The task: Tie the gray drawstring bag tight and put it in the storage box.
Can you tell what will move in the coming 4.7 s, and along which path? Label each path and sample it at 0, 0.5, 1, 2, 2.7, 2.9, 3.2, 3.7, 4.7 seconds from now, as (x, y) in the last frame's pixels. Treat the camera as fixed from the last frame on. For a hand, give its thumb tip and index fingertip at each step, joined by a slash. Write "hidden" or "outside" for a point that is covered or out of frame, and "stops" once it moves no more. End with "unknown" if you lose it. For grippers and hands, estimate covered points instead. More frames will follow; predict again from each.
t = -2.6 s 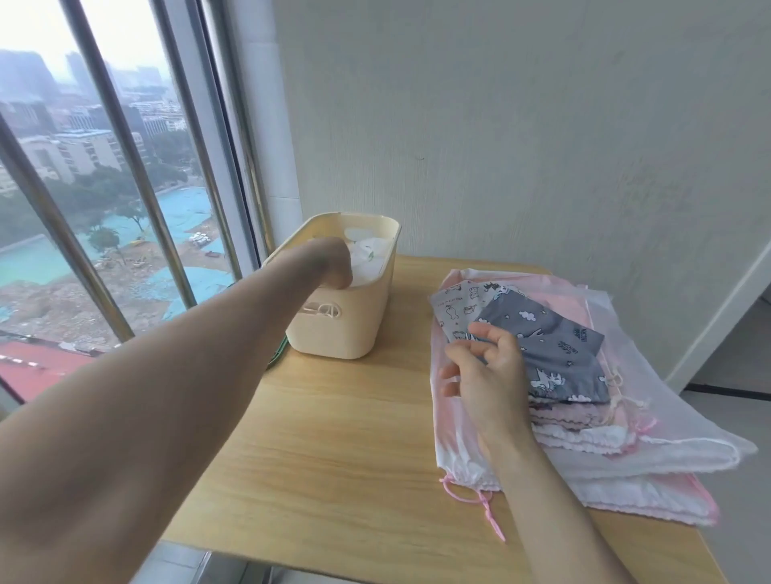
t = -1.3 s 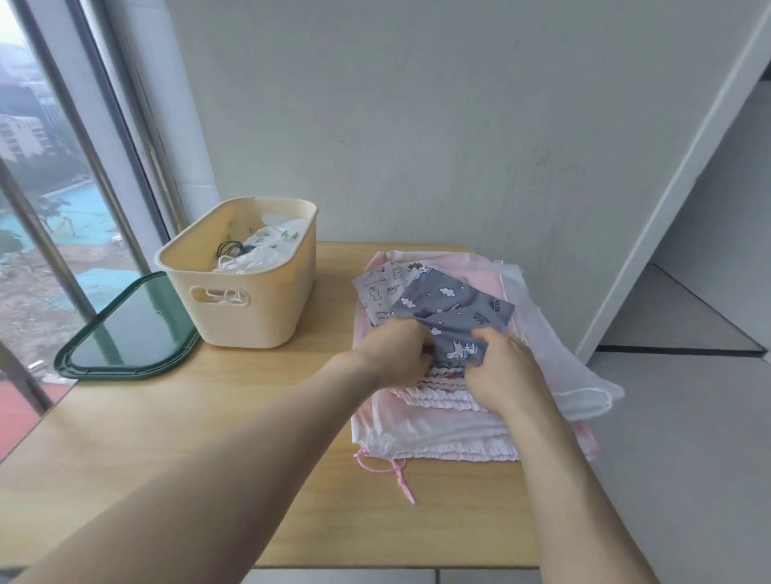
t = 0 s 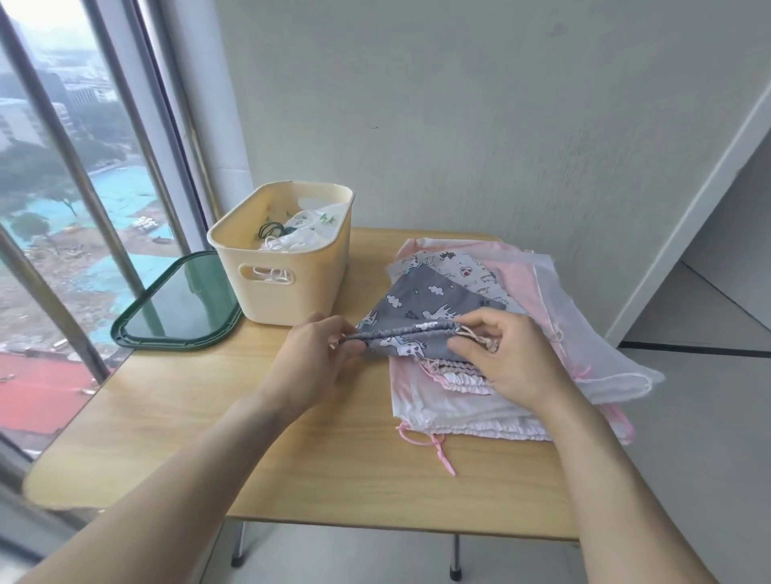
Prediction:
dark gray unicorn-print drawstring bag: (422, 313) (418, 319) (422, 316) (415, 348) (406, 350) (407, 352) (413, 354) (423, 352) (418, 346)
left hand: (358, 341)/(359, 339) (343, 342)/(336, 344) (336, 297)/(314, 331) (336, 305)/(301, 323) (358, 280)/(370, 295) (385, 322)/(401, 297) (385, 317)/(355, 352) (407, 362)/(391, 374) (380, 310)/(387, 330)
right hand: (448, 341)/(448, 325) (473, 323)/(468, 335) (509, 309)/(526, 331) (496, 318)/(517, 332) (434, 369)/(462, 387) (453, 299)/(459, 324) (433, 322)/(430, 315) (466, 319)/(471, 304) (425, 373)/(428, 375)

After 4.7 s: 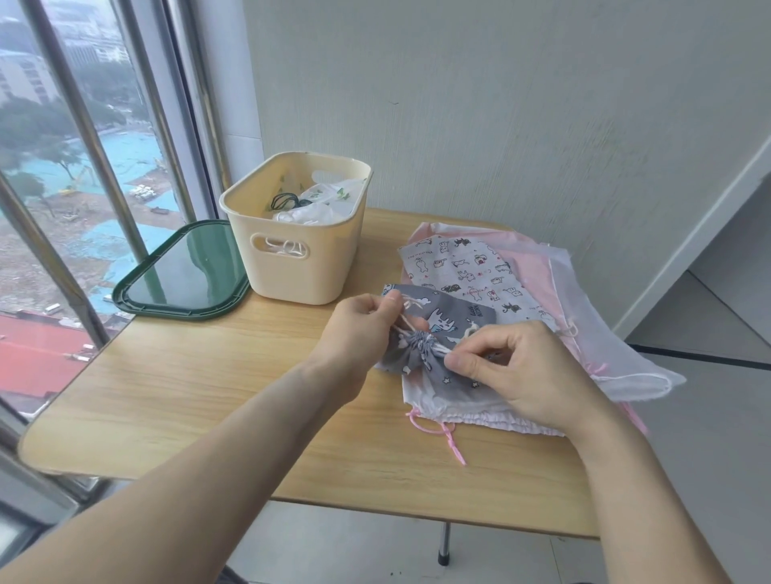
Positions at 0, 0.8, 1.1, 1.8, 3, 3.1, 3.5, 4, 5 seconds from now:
dark gray unicorn-print drawstring bag: (438, 331) (426, 345) (423, 353) (425, 377) (434, 405) (421, 405) (397, 394) (417, 386) (427, 372)
left hand: (398, 292)/(403, 313) (407, 308)/(412, 335) (394, 281)/(406, 316) (414, 298)/(411, 341) (464, 360)/(427, 365) (458, 368)/(408, 370) (413, 371)/(390, 375) (420, 348)/(408, 338) (420, 325)/(417, 326)
right hand: (445, 359)/(446, 362) (449, 354)/(458, 380) (439, 372)/(472, 388) (444, 315)/(454, 305) (433, 331)/(416, 358) (429, 327)/(412, 360) (416, 320)/(395, 343) (435, 303)/(409, 323) (413, 327)/(419, 302)

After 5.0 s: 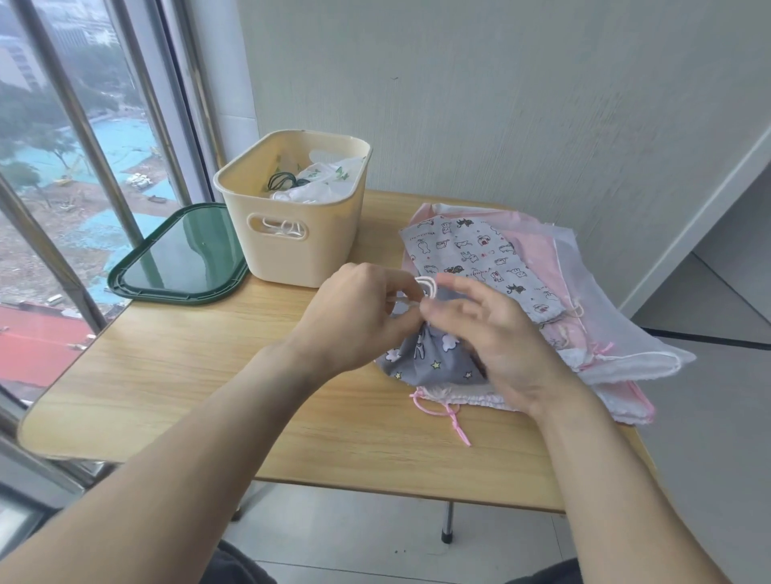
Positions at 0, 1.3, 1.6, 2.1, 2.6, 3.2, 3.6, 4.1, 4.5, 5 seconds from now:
dark gray unicorn-print drawstring bag: (431, 353) (420, 356) (428, 344) (438, 351) (440, 350) (435, 348) (435, 346) (417, 357) (414, 362) (409, 380)
left hand: (423, 305)/(421, 305) (443, 306)/(419, 342) (425, 291)/(414, 323) (450, 327)/(395, 347) (438, 324)/(411, 344) (425, 309)/(380, 336) (419, 308)/(392, 333) (422, 268)/(401, 313) (422, 311)/(432, 320) (446, 338)/(444, 367)
right hand: (417, 306)/(423, 282) (425, 321)/(415, 339) (474, 275)/(486, 312) (482, 280)/(480, 299) (528, 285)/(517, 283) (452, 324)/(456, 330) (469, 323)/(474, 331) (423, 334)/(441, 346) (448, 313)/(451, 304) (440, 302)/(462, 303)

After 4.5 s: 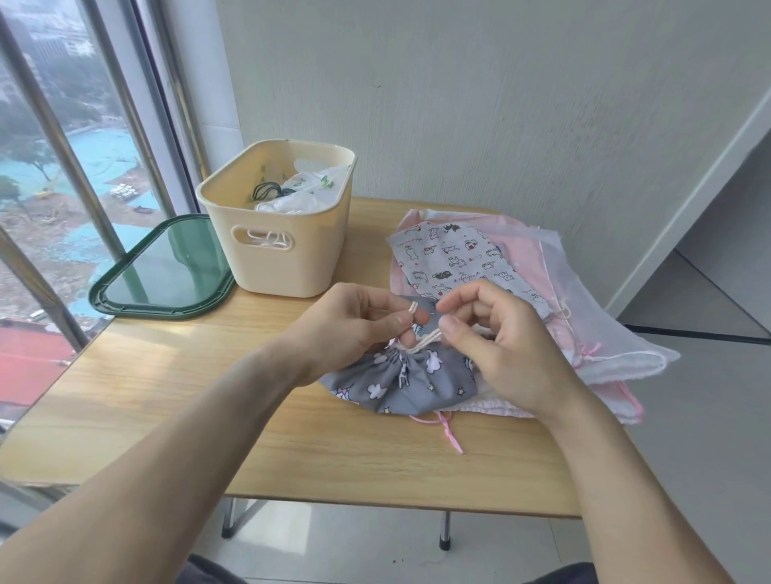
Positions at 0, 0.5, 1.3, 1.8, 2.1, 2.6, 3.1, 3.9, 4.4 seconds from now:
dark gray unicorn-print drawstring bag: (404, 371) (398, 390) (392, 397) (396, 399) (386, 382) (387, 378) (387, 380) (376, 401) (376, 392)
left hand: (410, 319)/(421, 327) (435, 346)/(434, 375) (428, 333)/(406, 361) (423, 327)/(420, 343) (416, 298)/(406, 323) (413, 314)/(406, 309) (430, 330)/(413, 321) (412, 330)/(394, 332) (409, 317)/(402, 326)
right hand: (436, 321)/(438, 312) (427, 310)/(449, 310) (419, 349)/(427, 346) (425, 320)/(437, 326) (419, 298)/(429, 307) (410, 329)/(415, 327) (414, 340)/(425, 347) (415, 340)/(421, 343) (411, 337)/(420, 344)

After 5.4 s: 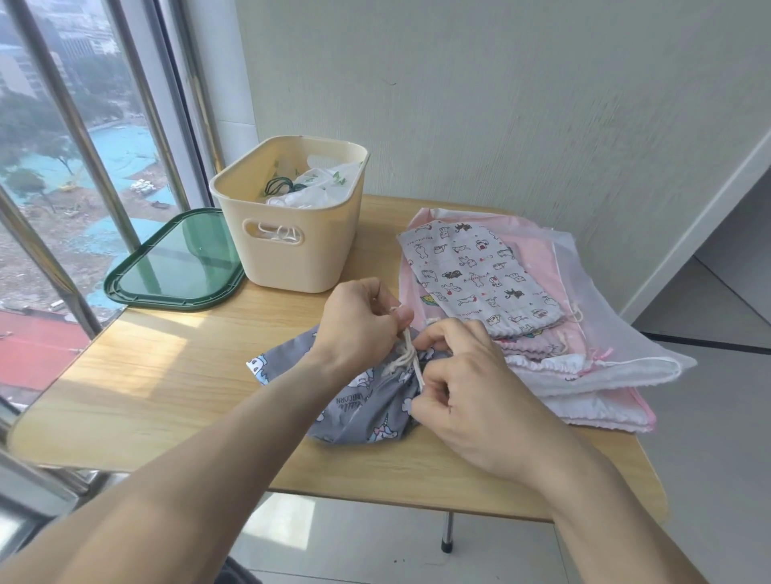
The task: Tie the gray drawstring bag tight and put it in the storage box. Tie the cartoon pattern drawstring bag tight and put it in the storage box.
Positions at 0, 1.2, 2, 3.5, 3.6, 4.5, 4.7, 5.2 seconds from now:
dark gray unicorn-print drawstring bag: (359, 391) (309, 360) (288, 292) hidden (293, 195) stops
light cartoon-pattern drawstring bag: (477, 278) (477, 278) (477, 278) (477, 278) (477, 278) (483, 270) (484, 259) (454, 253)
left hand: (401, 311)/(391, 320) (312, 326)/(297, 312) (313, 221)/(312, 243) unknown
right hand: (416, 394)/(446, 418) (363, 341)/(363, 302) (366, 305)/(361, 260) (401, 279)/(411, 252) (416, 273)/(425, 248) (514, 335)/(503, 326) (505, 297)/(499, 303) (452, 276)/(456, 264)

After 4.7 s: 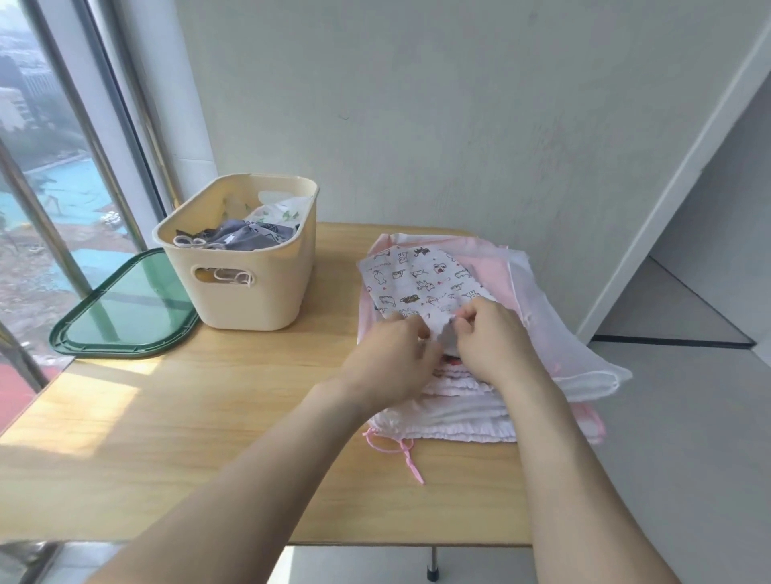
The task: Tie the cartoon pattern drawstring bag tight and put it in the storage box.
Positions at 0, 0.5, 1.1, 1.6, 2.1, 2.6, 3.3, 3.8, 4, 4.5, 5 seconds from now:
light cartoon-pattern drawstring bag: (425, 289) (393, 289) (394, 306) (394, 314) (389, 321) (383, 320) (394, 293) (401, 329) (402, 329) (399, 318) (396, 327)
left hand: (436, 337)/(424, 345) (364, 301)/(367, 309) (325, 329)/(335, 328) (305, 317)/(305, 361) (299, 291)/(279, 318) (277, 302)/(272, 319) (270, 283)/(262, 315) (394, 446)/(358, 408) (354, 410)/(349, 409) (297, 285)/(275, 321) (344, 315)/(310, 346)
right hand: (458, 320)/(453, 326) (401, 304)/(403, 293) (431, 335)/(443, 320) (446, 381)/(452, 357) (451, 346)/(461, 348) (412, 408)/(432, 389) (506, 271)/(509, 267) (491, 270)/(497, 268) (489, 279)/(496, 275) (445, 329)/(437, 325) (476, 329)/(469, 333)

